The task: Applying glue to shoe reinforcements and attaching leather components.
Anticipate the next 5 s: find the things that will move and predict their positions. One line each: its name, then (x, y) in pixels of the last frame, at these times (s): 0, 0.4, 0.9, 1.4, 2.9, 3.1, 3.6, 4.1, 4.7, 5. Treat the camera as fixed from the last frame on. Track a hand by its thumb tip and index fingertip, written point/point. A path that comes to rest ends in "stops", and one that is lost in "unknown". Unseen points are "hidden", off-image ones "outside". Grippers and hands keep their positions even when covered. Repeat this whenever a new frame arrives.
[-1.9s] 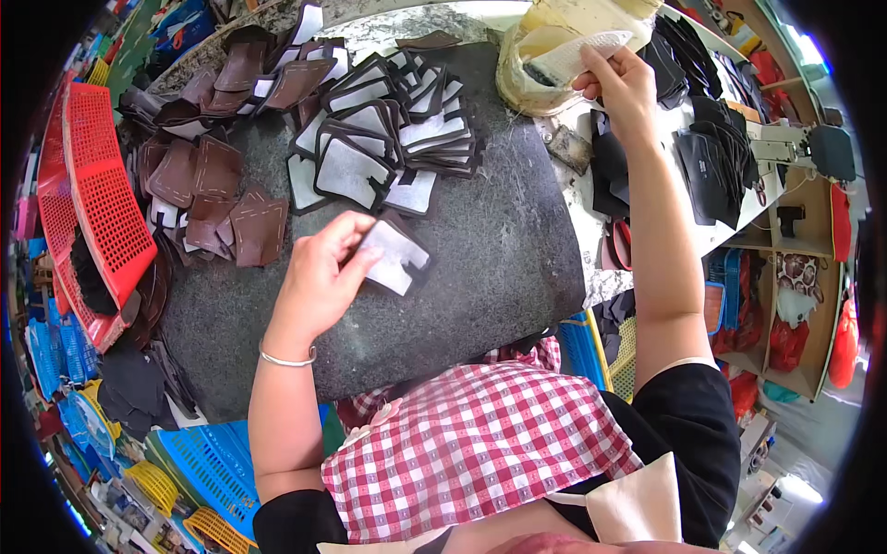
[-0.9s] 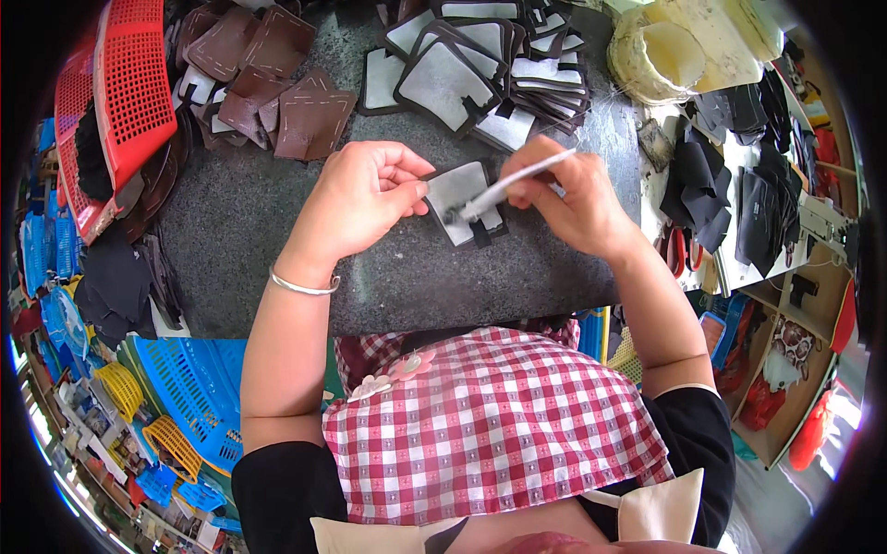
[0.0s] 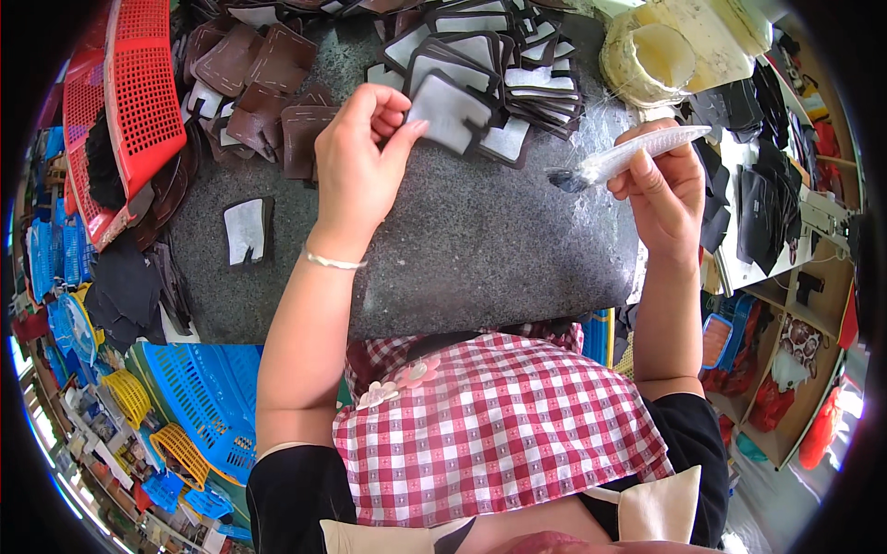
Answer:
white glue brush: (626, 155) (509, 167) (535, 207) (575, 178) (475, 148) (483, 191) (543, 137) (513, 215) (685, 67) (685, 66)
notched leather piece with white backing: (450, 114) (449, 211) (387, 227) (266, 243) stops
notched leather piece with white backing: (452, 69) (452, 69) (452, 69) (452, 69) (442, 194) (439, 192) (311, 188) stops
notched leather piece with white backing: hidden hidden hidden hidden hidden hidden (445, 196) (449, 210) (221, 218) (221, 218)
brown stitched leather piece: (305, 140) (305, 140) (305, 140) (315, 82) (340, 27) stops
left hand: (421, 125)/(401, 107) (408, 192)/(417, 169) (338, 218)/(350, 193) (323, 106)/(254, 50) (392, 175)/(398, 150) (394, 175)/(398, 150) (274, 190)/(269, 160) (412, 192)/(421, 163) (334, 119)/(325, 87) (428, 84)/(415, 51)
right hand: (637, 154)/(633, 131) (507, 170)/(509, 159) (536, 208)/(533, 195) (582, 177)/(582, 158) (487, 145)/(479, 137) (491, 182)/(487, 174) (544, 138)/(537, 123) (512, 211)/(508, 196) (688, 67)/(694, 66) (687, 65)/(683, 69)

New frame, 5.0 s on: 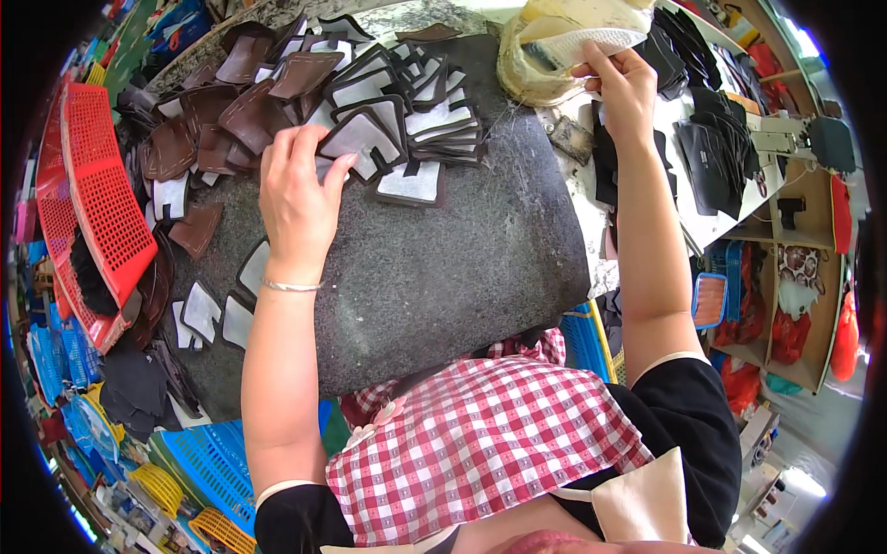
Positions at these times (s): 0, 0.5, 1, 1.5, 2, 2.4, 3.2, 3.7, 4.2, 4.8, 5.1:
white glue brush: (582, 46) (477, 171) (424, 216) (519, 193) (547, 172) (436, 220) (534, 173) (569, 175) (474, 197) (446, 263) (529, 171)
notched leather piece with white backing: (360, 143) (404, 263) (408, 262) (284, 303) (278, 311) (272, 318) stops
notched leather piece with white backing: hidden (370, 130) (370, 130) (370, 130) (375, 161) (410, 270) (291, 263) stops
notched leather piece with white backing: (410, 181) (410, 181) (410, 181) (410, 181) (410, 181) (410, 181) (425, 173) (409, 269) (391, 257) (395, 263) (281, 279)
left hand: (340, 152)/(320, 126) (366, 260)/(361, 248) (370, 262)/(369, 250) (258, 267)/(255, 239) (341, 168)/(335, 151) (367, 266)/(372, 251) (429, 191)/(380, 177) (400, 251)/(417, 216) (368, 261)/(355, 226) (355, 256)/(353, 236) (252, 291)/(253, 266)
right hand: (583, 44)/(582, 50) (489, 162)/(480, 157) (429, 210)/(422, 212) (525, 184)/(508, 182) (557, 162)/(541, 159) (437, 218)/(428, 220) (544, 172)/(529, 166) (582, 169)/(563, 159) (472, 203)/(466, 197) (447, 263)/(441, 259) (530, 171)/(521, 164)

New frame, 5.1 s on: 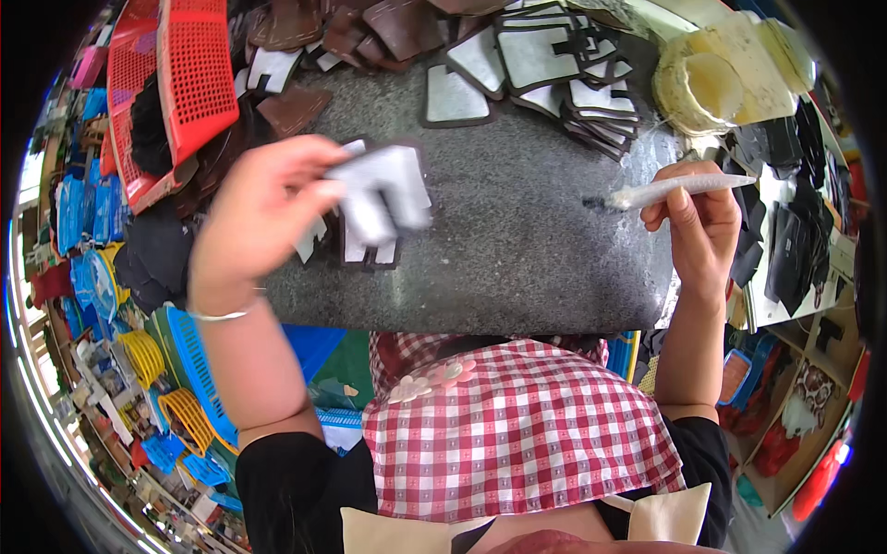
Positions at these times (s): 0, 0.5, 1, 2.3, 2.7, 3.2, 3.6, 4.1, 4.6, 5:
white glue brush: (669, 190) (685, 189) (714, 210) (750, 97) (723, 95) (718, 123) (721, 165) (673, 239) (557, 213) (585, 265)
notched leather piece with white backing: (381, 191) (331, 129) stops
notched leather piece with white backing: (455, 97) (473, 118) (474, 102) (464, 122) stops
notched leather piece with white backing: hidden hidden hidden hidden (551, 67) (543, 200) (559, 176) (521, 250) (508, 251) (484, 248)
notched leather piece with white backing: hidden hidden hidden hidden (540, 78) (554, 188) (556, 182) (558, 174) stops
notched leather piece with white backing: hidden hidden hidden hidden (580, 88) (591, 195) (594, 196) (597, 198) stops
notched leather piece with white backing: hidden hidden hidden hidden (579, 96) (595, 202) hidden hidden hidden hidden
left hand: (341, 193)/(350, 167) (479, 94)/(445, 59) (427, 92)/(428, 82) (513, 65)/(495, 7) (526, 86)/(532, 45) (519, 204)/(537, 137) (534, 162)/(519, 116) (499, 227)/(507, 197) (466, 228)/(469, 212) (434, 230)/(443, 209)
right hand: (672, 191)/(663, 179) (689, 193)/(687, 176) (721, 213)/(715, 197) (745, 103)/(749, 110) (721, 97)/(721, 97) (727, 125)/(720, 125) (736, 171)/(723, 158) (684, 238)/(670, 222) (555, 215)/(555, 210) (582, 270)/(579, 264)

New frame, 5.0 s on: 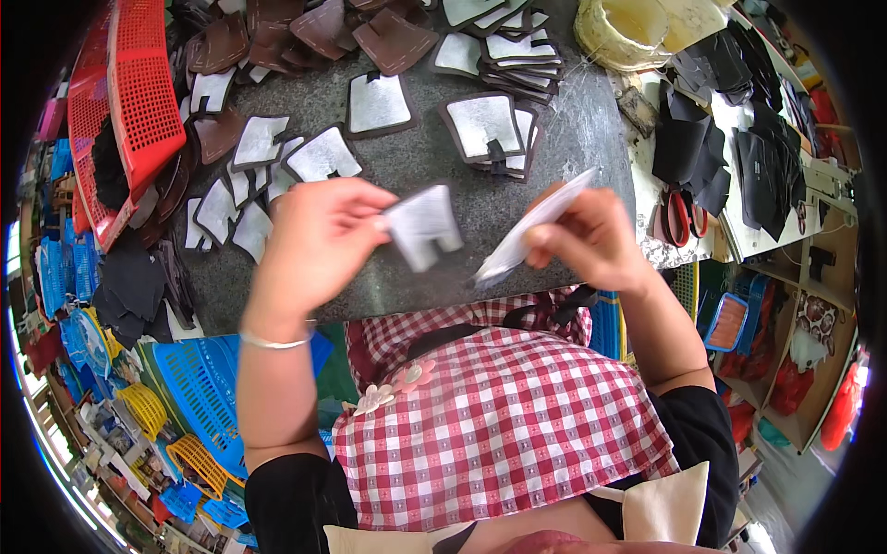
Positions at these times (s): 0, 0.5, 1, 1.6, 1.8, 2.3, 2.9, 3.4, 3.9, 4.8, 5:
white glue brush: (536, 226) (634, 168) (511, 192) (574, 165) (536, 167) (637, 165) (534, 152) (657, 127) (705, 136) (657, 40) (670, 84)
notched leather piece with white backing: (424, 227) (311, 221) (311, 221) (311, 221) (311, 221) (311, 221) (311, 221) (311, 221) hidden hidden hidden
notched leather piece with white backing: (484, 127) (478, 143) (467, 238) (394, 215) (363, 206) stops
notched leather piece with white backing: (520, 141) (520, 141) (520, 141) (520, 141) (508, 199) (292, 192) (243, 190) stops
notched leather piece with white backing: hidden (495, 139) (495, 139) (495, 139) (495, 139) (495, 139) (483, 154) (205, 210) stops
notched leather piece with white backing: (521, 46) (521, 46) (521, 46) (521, 46) (521, 46) (521, 46) (521, 46) (521, 46) (539, 57) (523, 168) (523, 167)
left hand: (373, 220)/(380, 197) (461, 146)/(452, 104) (423, 224)/(427, 205) (383, 174)/(378, 151) (450, 200)/(439, 172) (258, 197)/(255, 161) (445, 155)/(441, 128) (187, 225)/(167, 201) (506, 87)/(541, 71) (502, 174)/(512, 134) (498, 162)/(500, 137)
right hand: (534, 231)/(531, 226) (646, 167)/(633, 159) (514, 191)/(509, 186) (570, 164)/(562, 160) (540, 163)/(532, 159) (629, 160)/(623, 154) (537, 152)/(536, 149) (667, 126)/(655, 115) (712, 137)/(701, 122) (662, 41)/(654, 43) (679, 84)/(669, 84)

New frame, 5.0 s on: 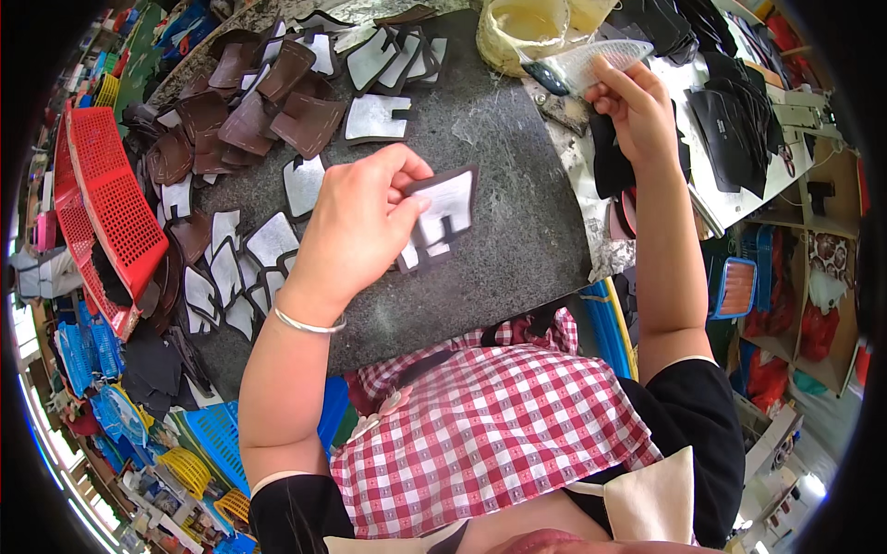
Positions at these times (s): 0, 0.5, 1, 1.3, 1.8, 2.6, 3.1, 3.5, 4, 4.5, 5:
white glue brush: (588, 65) (501, 161) (573, 159) (504, 154) (575, 155) (588, 160) (545, 187) (571, 204) (504, 207) (589, 187) (468, 218)
notched leather piece with white backing: (443, 205) (465, 214) (387, 213) (327, 223) (242, 242) (242, 242) (242, 242) (242, 242) (242, 242) hidden hidden
notched leather piece with white backing: hidden hidden hidden (403, 212) (449, 229) (474, 226) (497, 217) (488, 222) (274, 229) stops
notched leather piece with white backing: hidden hidden hidden hidden hidden hidden (454, 248) (454, 248) (463, 231) (362, 258) (224, 255)
left hand: (423, 205)/(419, 182) (423, 195)/(426, 173) (330, 225)/(338, 188) (306, 210)/(299, 165) (434, 209)/(425, 191) (446, 210)/(447, 187) (455, 198)/(460, 179) (438, 209)/(448, 183) (416, 213)/(428, 179) (307, 260)/(312, 228) (397, 193)/(420, 169)
right hand: (595, 62)/(588, 65) (505, 163)/(502, 162) (568, 163)/(558, 160) (507, 154)/(499, 146) (580, 156)/(572, 147) (592, 164)/(586, 151) (550, 185)/(545, 180) (571, 202)/(565, 200) (511, 206)/(506, 204) (594, 183)/(581, 175) (472, 220)/(469, 214)

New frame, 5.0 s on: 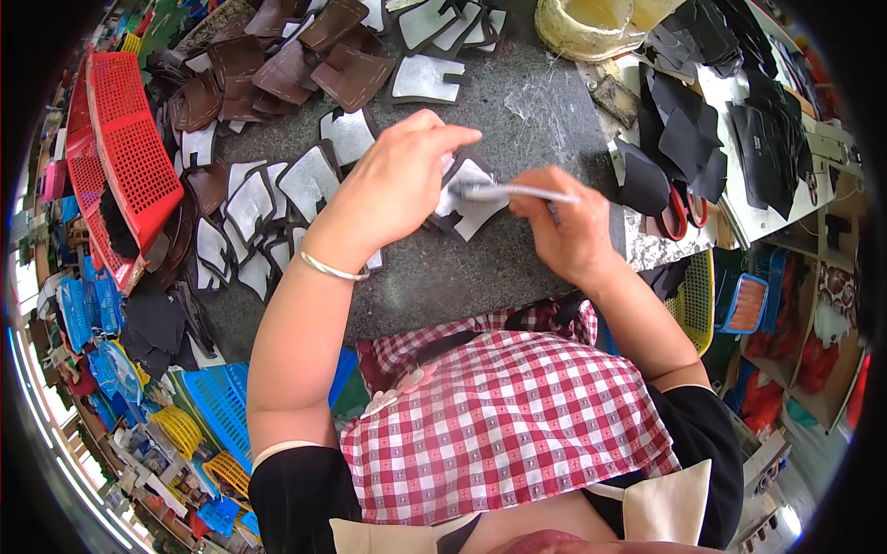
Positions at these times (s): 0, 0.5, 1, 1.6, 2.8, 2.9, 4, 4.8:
white glue brush: (516, 193) (681, 94) (627, 1) (646, 2) (568, 198) (583, 177) (641, 118) (608, 8)
notched leather piece with white backing: (473, 199) (413, 216) (193, 268) (253, 278) (465, 202) (403, 190) (280, 175) (280, 175)
notched leather piece with white backing: (427, 79) (427, 79) (427, 79) (427, 79) (427, 79) (427, 79) (427, 79) (449, 153)
bunch of white-backed leather pieces: (450, 28) (450, 28) (450, 28) (450, 28) (450, 28) (450, 28) (450, 28) (453, 100)
left hand: (444, 157)/(471, 136) (369, 194)/(378, 181) (166, 274)/(164, 261) (223, 290)/(212, 278) (412, 185)/(420, 158) (352, 175)/(358, 143) (210, 182)/(207, 152) (413, 134)/(465, 133)
right hand: (519, 195)/(518, 188) (670, 90)/(657, 88) (621, 6)/(635, 13) (652, 4)/(647, 4) (565, 200)/(557, 193) (577, 181)/(566, 172) (648, 122)/(638, 111) (609, 9)/(618, 8)

